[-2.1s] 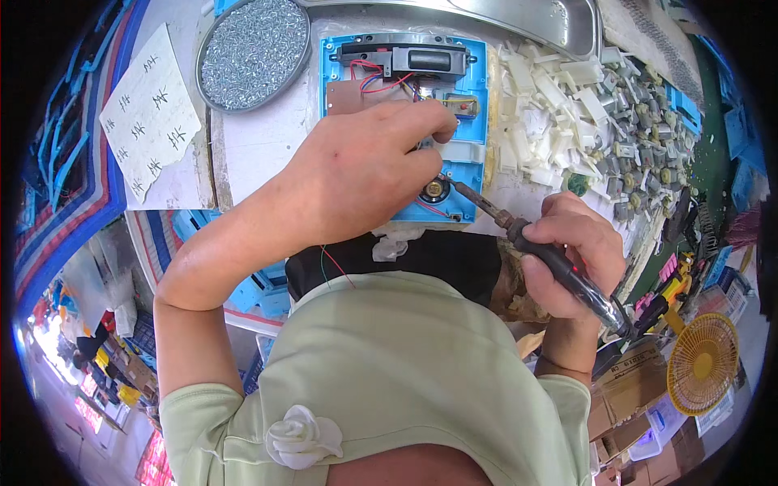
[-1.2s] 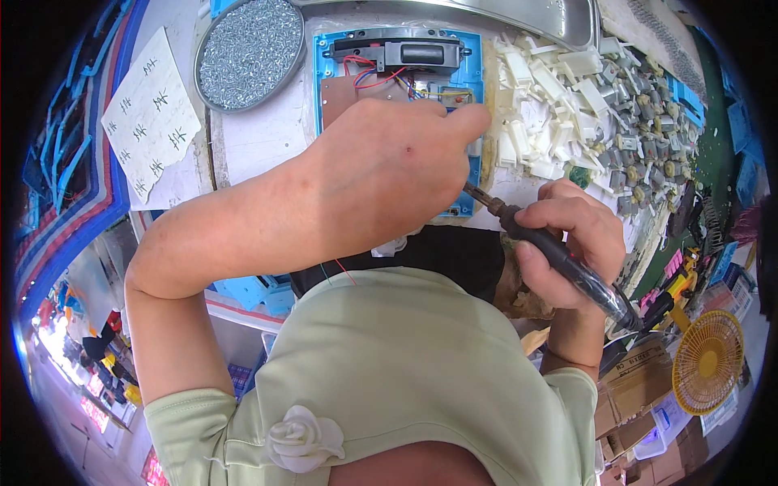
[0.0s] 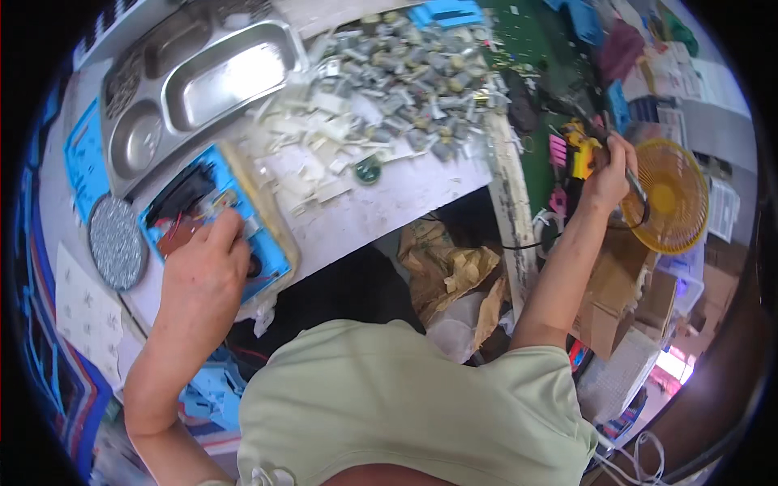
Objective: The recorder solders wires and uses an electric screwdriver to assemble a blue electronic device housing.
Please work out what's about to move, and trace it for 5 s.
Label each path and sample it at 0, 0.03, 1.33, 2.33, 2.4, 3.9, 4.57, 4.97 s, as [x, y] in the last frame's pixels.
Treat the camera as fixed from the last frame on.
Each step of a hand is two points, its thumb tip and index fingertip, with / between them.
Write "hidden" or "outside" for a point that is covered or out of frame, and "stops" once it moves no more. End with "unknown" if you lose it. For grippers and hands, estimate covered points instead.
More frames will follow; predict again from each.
black soldering iron: [614, 156] [608, 142] [539, 105] stops
blue plastic back cover: hidden hidden hidden hidden hidden hidden [148, 203] [210, 230]
left hand: [236, 262]/[233, 257] [235, 265]/[233, 258] [219, 244]/[221, 216] [216, 224]/[208, 209] [214, 221]/[208, 207] [217, 192]/[211, 163] [128, 238]/[134, 205] [199, 259]/[149, 215]
right hand: [613, 138]/[613, 135] [606, 129]/[604, 127] [247, 190]/[259, 181] stops

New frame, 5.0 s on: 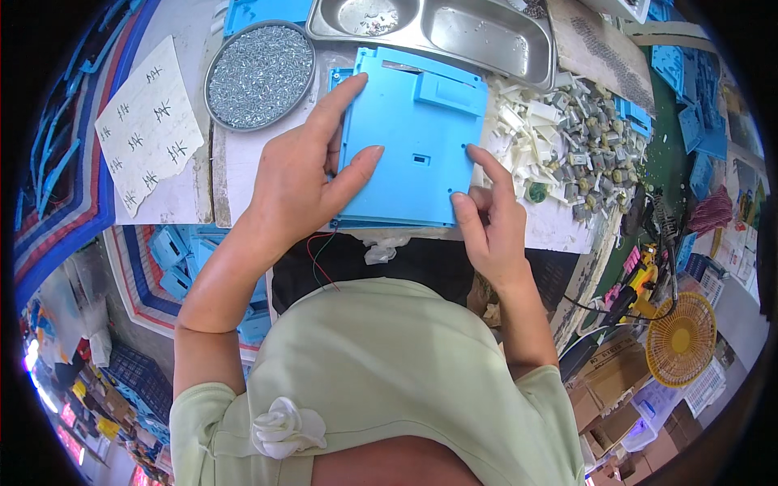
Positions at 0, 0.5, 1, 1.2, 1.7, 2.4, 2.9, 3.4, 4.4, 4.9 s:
blue plastic back cover: [410, 142] [390, 149] [383, 146] stops
left hand: [371, 157]/[352, 78] [353, 175]/[330, 125] [258, 88]/[254, 87] [247, 82]/[241, 83] [251, 73]/[236, 79] [304, 119]/[290, 123] [343, 99]/[318, 93] [336, 179]/[325, 174] [259, 90]/[249, 82] [261, 89]/[254, 85]
right hand: [452, 197]/[471, 149] [446, 203]/[442, 149] [336, 76]/[332, 61] [285, 59]/[280, 43] [456, 65]/[460, 60] [473, 133]/[487, 125] [483, 167]/[489, 154] [452, 152]/[454, 136] [457, 196]/[457, 187] [460, 188]/[458, 172]

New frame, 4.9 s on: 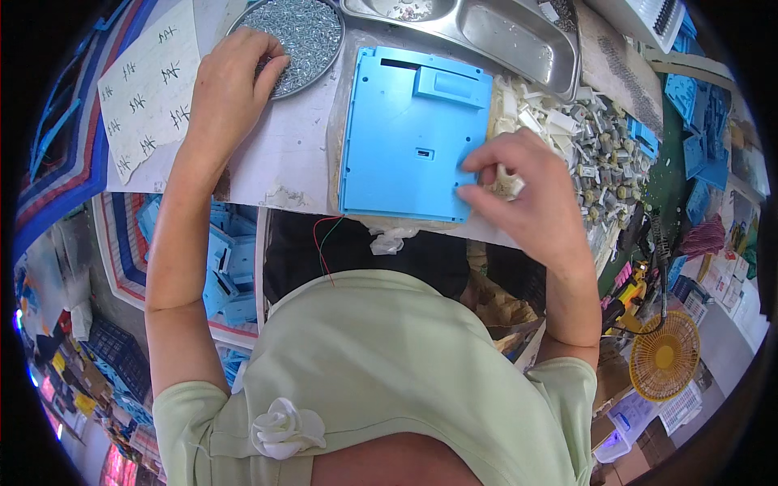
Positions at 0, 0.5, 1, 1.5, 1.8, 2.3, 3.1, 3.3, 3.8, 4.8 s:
gray electric screwdriver: hidden outside [681, 294] [678, 260] [658, 306] [592, 315] [621, 192] [610, 202] [595, 175] [678, 147]
left hand: [281, 58]/[274, 53] [351, 97]/[348, 87] [445, 207]/[442, 193] [431, 230]/[447, 212] [436, 213]/[452, 200] [434, 188]/[420, 172] [420, 188]/[409, 174] [420, 191]/[404, 179] [405, 161]/[390, 160] [411, 153]/[410, 141]

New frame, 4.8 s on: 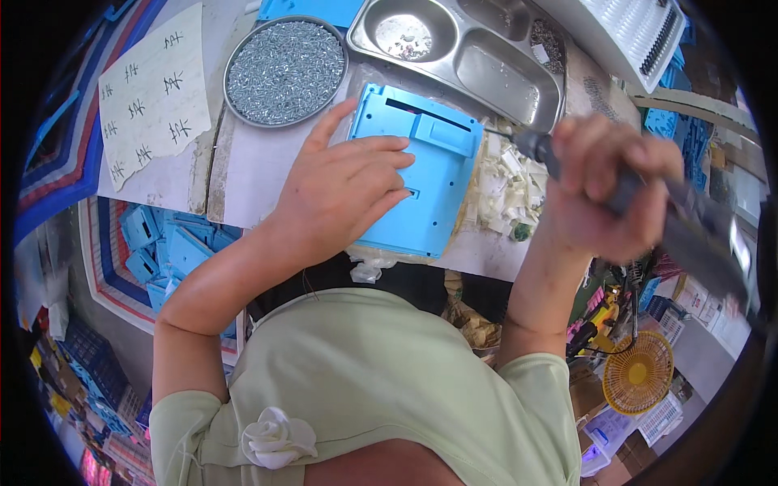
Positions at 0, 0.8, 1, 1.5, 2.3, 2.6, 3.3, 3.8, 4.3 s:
gray electric screwdriver: [638, 198] [615, 219] [592, 205] [519, 31] [488, 59] [466, 58] [425, 242] [405, 271] [376, 343]
left hand: [397, 190]/[397, 180] [399, 184]/[403, 175] [391, 182]/[389, 175] [284, 84]/[278, 83] [290, 79]/[284, 75] [331, 148]/[330, 130] [287, 163]/[278, 164] [320, 205]/[313, 194] [323, 227]/[334, 190]
right hand: [657, 201]/[637, 156] [660, 333]/[620, 222] [635, 314]/[572, 196] [475, 12]/[444, 4] [376, 73]/[397, 57] [429, 69]/[389, 48] [363, 286]/[359, 191] [304, 283]/[335, 211] [340, 394]/[344, 288]

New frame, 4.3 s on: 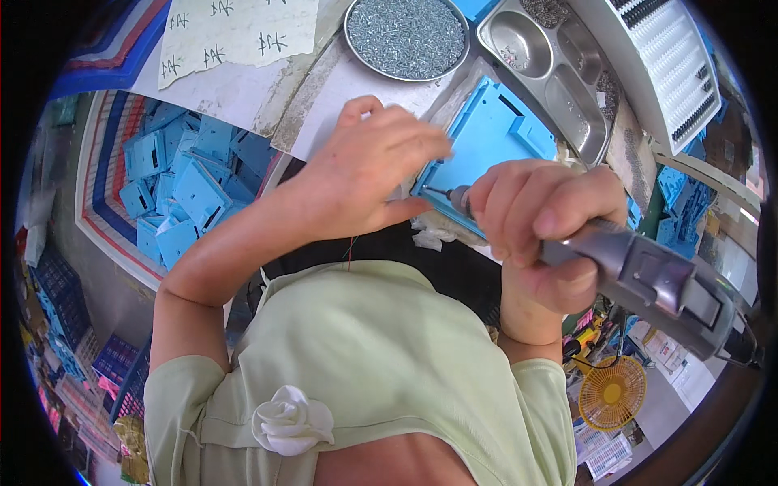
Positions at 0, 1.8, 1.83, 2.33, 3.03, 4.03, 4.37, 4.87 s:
blue housing with circuit board and speaker: hidden [158, 148] [151, 175] hidden hidden hidden hidden hidden
blue plastic back cover: [486, 146] [161, 142] [151, 170] hidden hidden hidden hidden hidden
gray electric screwdriver: [602, 255] [678, 289] [680, 278] [682, 247] [700, 253] [729, 132] stops
blue housing with circuit board and loose wires: hidden hidden hidden hidden hidden [620, 93] [514, 246] [517, 173]
left hand: [410, 185]/[446, 153] [141, 177]/[140, 179] [147, 195]/[149, 196] outside unknown
right hand: [560, 304]/[549, 221] [685, 287]/[675, 255] [684, 277]/[673, 245] [679, 243]/[661, 211] [679, 247]/[666, 226] [605, 158]/[567, 106] [614, 200]/[561, 158] [560, 205]/[564, 169]

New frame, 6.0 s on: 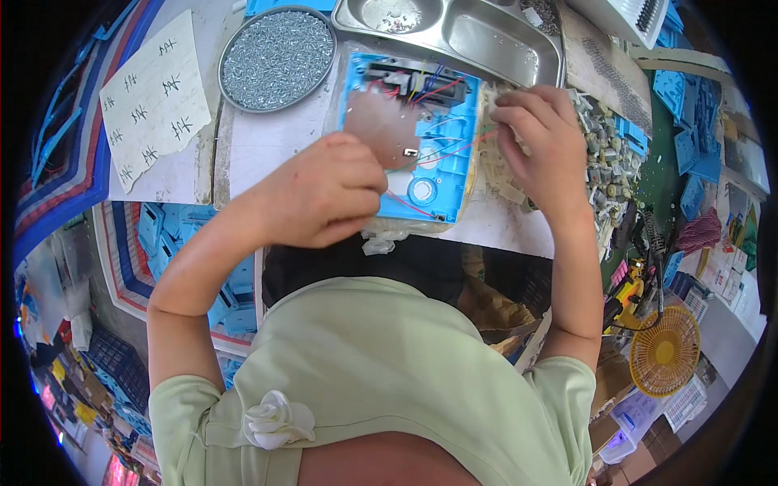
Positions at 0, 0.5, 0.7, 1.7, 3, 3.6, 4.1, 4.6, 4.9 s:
blue housing with circuit board and loose wires: [407, 140] [405, 142] [405, 141] [406, 139] [419, 160] stops
left hand: [360, 223]/[365, 215] [410, 236]/[424, 229] [403, 235]/[416, 229] [338, 261]/[333, 255] [421, 135]/[416, 125] [426, 129]/[420, 123] [406, 131]/[416, 122] [407, 141]/[408, 138] [374, 148]/[374, 141]
right hand: [505, 130]/[497, 112] [471, 229]/[466, 201] [450, 176]/[440, 151] [362, 230]/[359, 210] [446, 187]/[454, 184] [453, 155]/[460, 147] [456, 158]/[462, 157] [465, 158]/[468, 156] [497, 168]/[502, 168]

